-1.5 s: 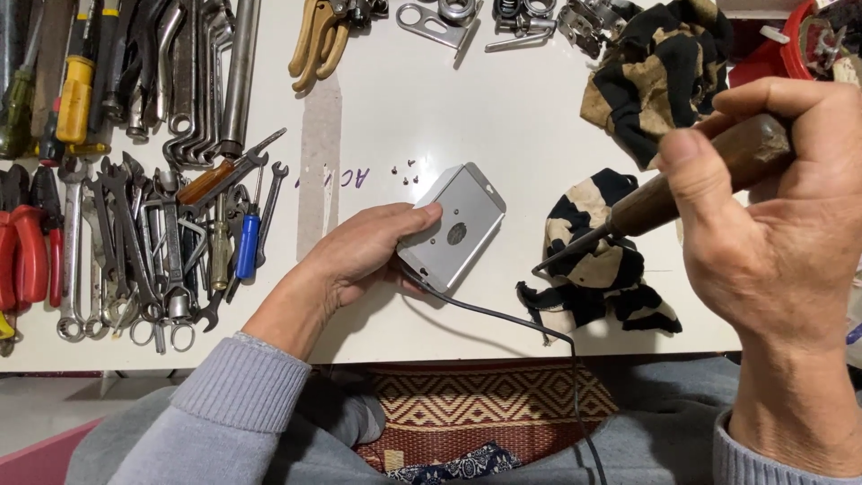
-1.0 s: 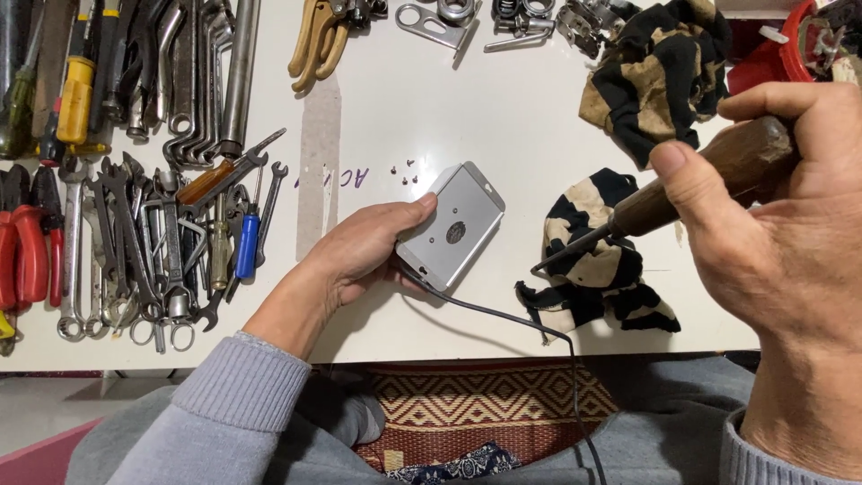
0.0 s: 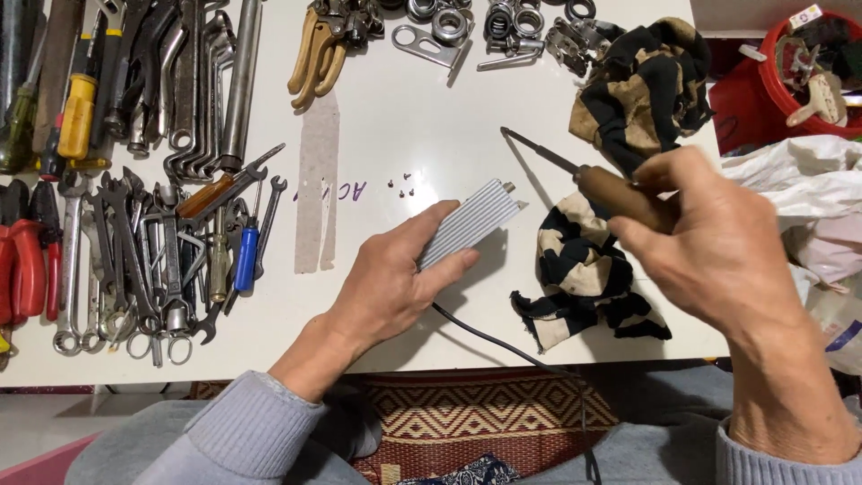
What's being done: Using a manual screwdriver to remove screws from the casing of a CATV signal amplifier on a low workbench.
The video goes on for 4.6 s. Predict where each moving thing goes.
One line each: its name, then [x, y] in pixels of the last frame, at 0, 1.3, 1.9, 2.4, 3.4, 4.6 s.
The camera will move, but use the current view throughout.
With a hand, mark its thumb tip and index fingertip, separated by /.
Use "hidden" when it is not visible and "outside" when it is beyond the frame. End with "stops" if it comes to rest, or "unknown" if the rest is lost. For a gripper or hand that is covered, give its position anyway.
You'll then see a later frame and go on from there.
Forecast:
silver CATV signal amplifier with black cord: [469, 226] [476, 252] [475, 252] [476, 250] [473, 244] [474, 261]
long wooden-handled screwdriver: [595, 183] [574, 189] stops
left hand: [468, 261]/[461, 207] [464, 299]/[452, 219] [465, 289]/[452, 222] [454, 294]/[455, 222] [456, 296]/[448, 213] [451, 248]/[451, 266]
right hand: [615, 229]/[646, 179] [510, 296]/[493, 193] [509, 288]/[484, 208] [511, 287]/[488, 201] [517, 263]/[499, 203] [513, 227]/[503, 206]

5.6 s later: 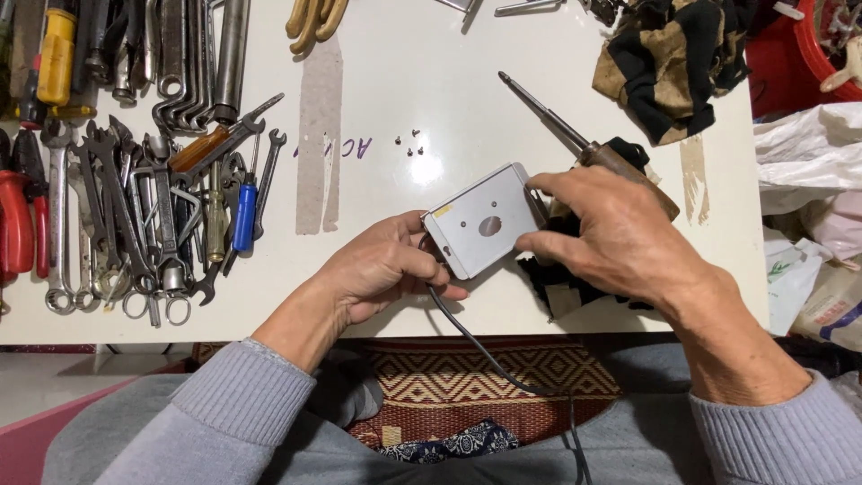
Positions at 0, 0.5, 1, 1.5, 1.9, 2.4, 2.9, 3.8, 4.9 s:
silver CATV signal amplifier with black cord: [480, 222] [492, 215] [506, 199] [470, 214] [452, 219] [434, 226] [403, 229] [403, 233] [406, 253]
long wooden-handled screwdriver: [595, 154] [595, 154] [595, 154] [595, 154] [589, 155] [602, 151] [635, 230] [621, 245] [587, 249]
left hand: [441, 284]/[460, 233] [485, 276]/[483, 202] [502, 281]/[474, 175] [458, 267]/[442, 168] [432, 267]/[434, 173] [406, 276]/[425, 179] [366, 276]/[396, 178] [365, 278]/[401, 184] [424, 303]/[419, 212]
right hand: [522, 248]/[530, 180] [501, 280]/[500, 180] [495, 246]/[501, 178] [468, 280]/[467, 211] [575, 192]/[598, 149] [617, 187]/[624, 163] [678, 263]/[661, 205] [660, 274]/[640, 233] [618, 274]/[592, 234]

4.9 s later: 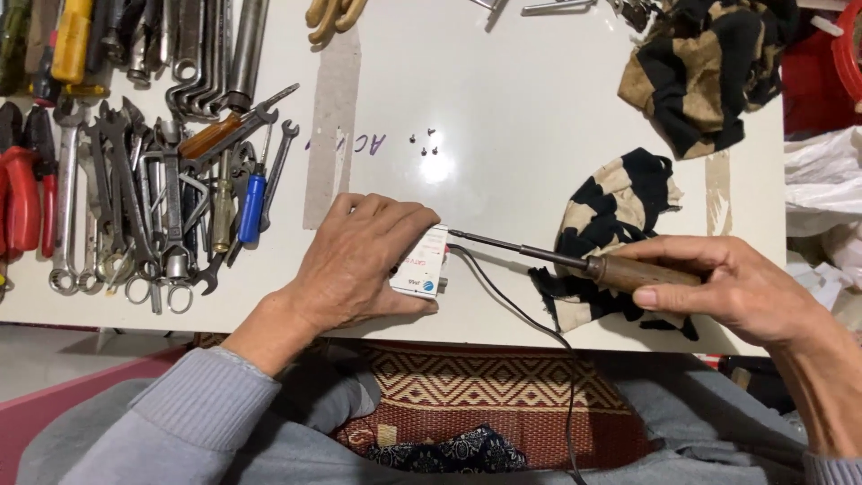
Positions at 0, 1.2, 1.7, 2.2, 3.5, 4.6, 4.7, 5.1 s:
long wooden-handled screwdriver: [606, 269] [597, 284] [594, 268] [587, 253] [625, 306] [614, 306] stops
left hand: [434, 313]/[435, 220] [432, 311]/[429, 222] [437, 308]/[430, 220] [438, 296]/[429, 212] [433, 326]/[428, 224] [430, 321]/[429, 231] stops
right hand: [638, 298]/[611, 253] [621, 312]/[583, 259] [610, 299]/[575, 260] [591, 292]/[590, 242] [648, 343]/[629, 286] [641, 342]/[620, 289] stops

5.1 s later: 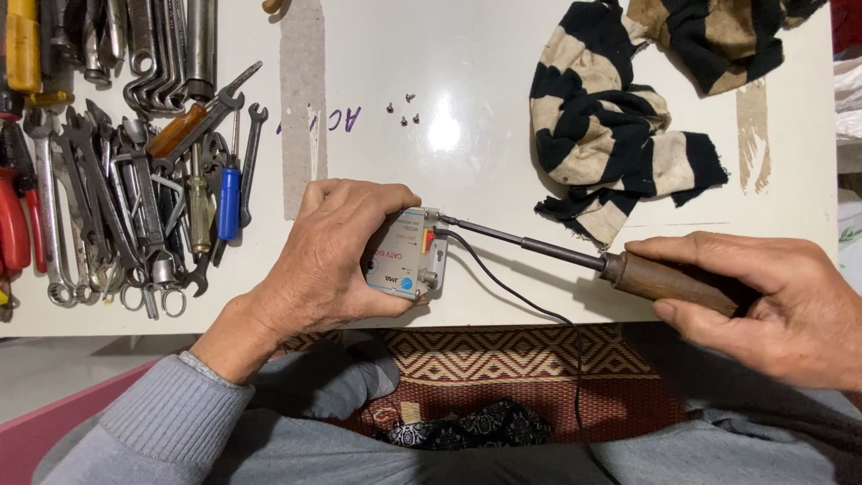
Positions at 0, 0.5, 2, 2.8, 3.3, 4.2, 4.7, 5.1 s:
silver CATV signal amplifier with black cord: [405, 253] [406, 257] [418, 272] [418, 262] [418, 257] [411, 255] stops
long wooden-handled screwdriver: [624, 269] [621, 269] [607, 283] [603, 260] [624, 232] [647, 210] [641, 213] [646, 199]
left hand: [428, 298]/[414, 205] [425, 300]/[418, 209] [433, 316]/[432, 226] [439, 313]/[427, 218] [440, 306]/[429, 209] [436, 306]/[422, 205] [433, 299]/[414, 198] [433, 300]/[415, 200]
right hand: [662, 308]/[636, 249] [660, 306]/[633, 250] [624, 313]/[604, 257] [612, 295]/[606, 237] [697, 206]/[700, 223] [739, 198]/[748, 167] [750, 181]/[745, 167] [771, 172]/[755, 143]

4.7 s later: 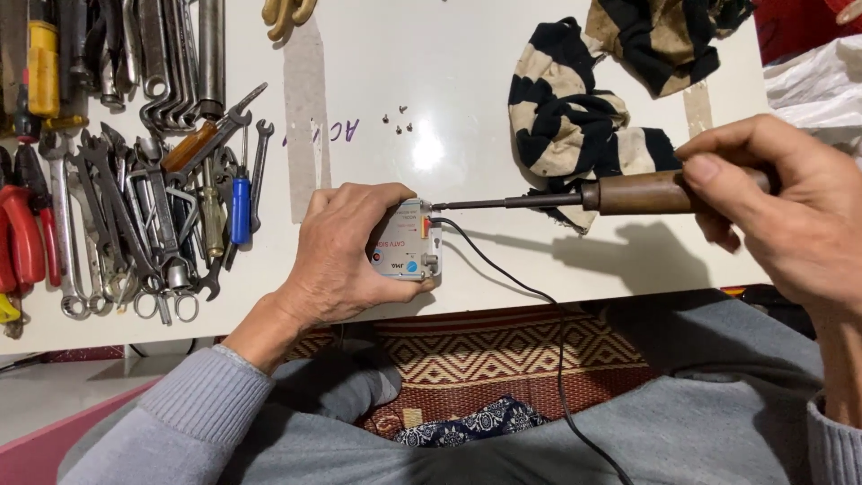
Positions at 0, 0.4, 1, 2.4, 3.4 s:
long wooden-handled screwdriver: [607, 195] [610, 184] [609, 178] [608, 186] [607, 192]
right hand: [690, 159]/[686, 150] [705, 152]/[692, 130] [678, 176]/[688, 121] [680, 184]/[682, 152] [677, 162]/[668, 170]

